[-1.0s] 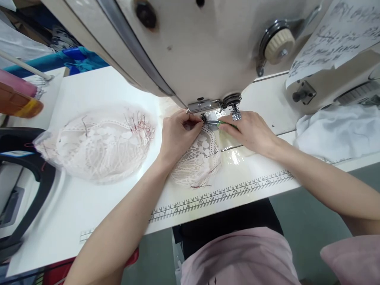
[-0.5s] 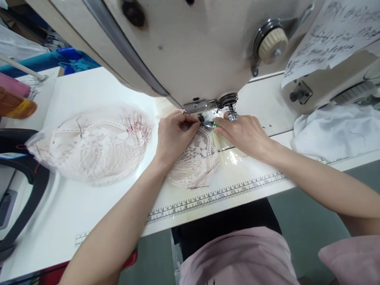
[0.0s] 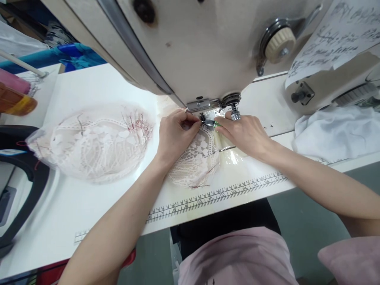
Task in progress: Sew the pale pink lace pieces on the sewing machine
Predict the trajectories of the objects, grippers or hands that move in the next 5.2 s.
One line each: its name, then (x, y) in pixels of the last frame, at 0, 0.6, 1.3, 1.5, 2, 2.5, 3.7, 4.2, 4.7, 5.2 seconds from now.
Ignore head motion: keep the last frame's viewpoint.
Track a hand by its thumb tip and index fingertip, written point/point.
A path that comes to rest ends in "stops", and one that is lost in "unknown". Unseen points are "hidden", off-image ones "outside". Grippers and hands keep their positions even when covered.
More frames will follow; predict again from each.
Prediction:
green thread snips: (215, 124) (215, 123) (234, 114) (238, 112) (252, 105) stops
pale pink lace piece: (195, 158) (195, 157) (191, 152) (191, 152) (198, 159) (198, 158) (193, 147) (193, 143) (193, 140) (190, 136)
left hand: (198, 123)/(201, 123) (199, 123)/(201, 123) (290, 202)/(284, 210) (275, 194)/(272, 196) (205, 145)/(205, 128) (203, 146)/(204, 130) (205, 184)/(207, 171) (191, 164)/(189, 153) (198, 153)/(202, 153) (199, 155)/(203, 149)
right hand: (220, 125)/(219, 128) (221, 125)/(220, 127) (244, 101)/(242, 103) (240, 108)/(232, 111) (220, 132)/(208, 134) (222, 129)/(208, 132) (224, 136)/(211, 144) (221, 143)/(220, 148) (213, 146)/(211, 150) (214, 147)/(207, 149)

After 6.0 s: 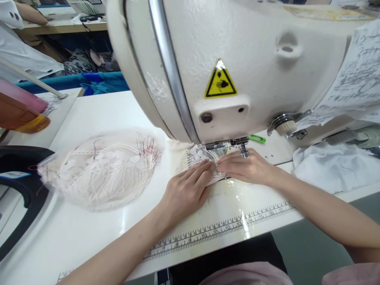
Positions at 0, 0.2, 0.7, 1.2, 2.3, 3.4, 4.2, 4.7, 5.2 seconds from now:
pale pink lace piece: (198, 161) (197, 159) (191, 159) (191, 157) (189, 156) (189, 153) stops
left hand: (208, 179)/(215, 173) (210, 178)/(218, 171) (201, 176)/(207, 177) (196, 173)/(205, 166) (207, 173)/(213, 158) (198, 172)/(209, 160) (199, 170)/(208, 154) (201, 171)/(212, 158) (200, 170)/(211, 158)
right hand: (225, 170)/(216, 170) (226, 167)/(217, 166) (219, 173)/(212, 175) (216, 170)/(207, 172) (223, 162)/(216, 164) (220, 164)/(211, 164) (211, 167)/(205, 162) (213, 164)/(208, 169) (213, 166)/(206, 173)

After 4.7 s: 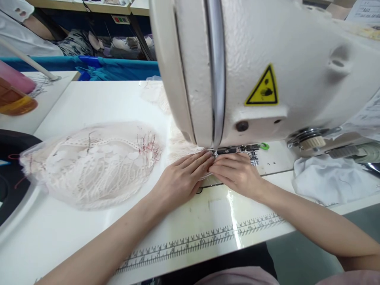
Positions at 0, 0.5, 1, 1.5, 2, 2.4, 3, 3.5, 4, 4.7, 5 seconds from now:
pale pink lace piece: (190, 150) (191, 151) (189, 150) (189, 151) (190, 152) (191, 151) (188, 150) (185, 146) stops
right hand: (216, 167)/(211, 172) (216, 169)/(208, 176) (217, 170)/(208, 176) (220, 166)/(214, 172) (225, 163)/(220, 162) (231, 158)/(222, 163) (226, 163)/(214, 165) (218, 166)/(210, 170) (218, 166)/(209, 169) (227, 160)/(217, 163) (230, 160)/(217, 161)

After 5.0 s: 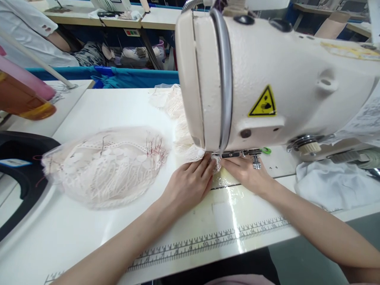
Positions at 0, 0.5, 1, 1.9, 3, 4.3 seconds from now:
pale pink lace piece: (190, 147) (188, 147) (187, 148) (185, 147) (198, 142) hidden
pale pink lace piece: (106, 168) (106, 168) (106, 168) (106, 168) (106, 168) (208, 195)
left hand: (213, 175)/(216, 161) (212, 175)/(219, 162) (213, 173)/(215, 159) (211, 172)/(214, 158) (174, 150)/(173, 129) (216, 180)/(220, 163)
right hand: (233, 163)/(220, 164) (224, 166)/(221, 163) (220, 173)/(217, 163) (219, 170)/(218, 158) (227, 167)/(230, 164) (234, 165)/(223, 170)

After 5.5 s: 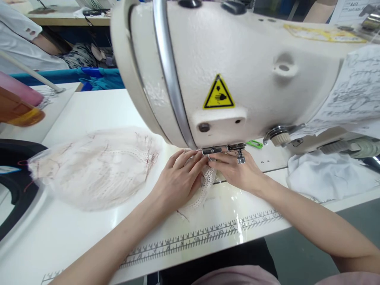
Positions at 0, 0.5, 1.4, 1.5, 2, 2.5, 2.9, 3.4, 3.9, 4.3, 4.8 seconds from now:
pale pink lace piece: (199, 186) (194, 179) (198, 168) (198, 169) (196, 166) (196, 164) (194, 162) (191, 159) (190, 159) stops
left hand: (202, 172)/(210, 158) (178, 211)/(188, 202) (195, 174)/(209, 161) (195, 175)/(209, 161) (195, 175)/(209, 160) (200, 173)/(210, 160) (200, 173)/(211, 161) (195, 174)/(204, 162) (196, 173)/(203, 160) (198, 173)/(203, 159) (199, 175)/(205, 162)
right hand: (223, 161)/(212, 163) (226, 162)/(213, 164) (217, 167)/(210, 173) (216, 168)/(209, 174) (216, 166)/(209, 172) (217, 164)/(215, 167) (217, 164)/(213, 165) (214, 167)/(206, 169) (215, 166)/(207, 168) (216, 165)/(209, 169) (217, 161)/(212, 163)

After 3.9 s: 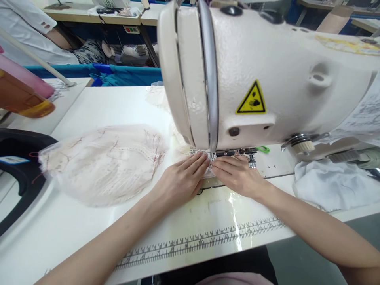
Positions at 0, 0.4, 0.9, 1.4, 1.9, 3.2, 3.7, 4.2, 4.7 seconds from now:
left hand: (204, 174)/(210, 161) (205, 174)/(210, 160) (205, 176)/(212, 163) (206, 174)/(212, 162) (207, 176)/(215, 168) (205, 176)/(202, 181) (204, 181)/(213, 162) (199, 177)/(211, 160) (208, 180)/(212, 159)
right hand: (222, 168)/(214, 170) (223, 167)/(215, 170) (224, 164)/(219, 165) (227, 159)/(222, 163) (228, 161)/(221, 164) (211, 184)/(210, 187) (215, 182)/(209, 187) (212, 182)/(210, 187) (222, 175)/(216, 182)

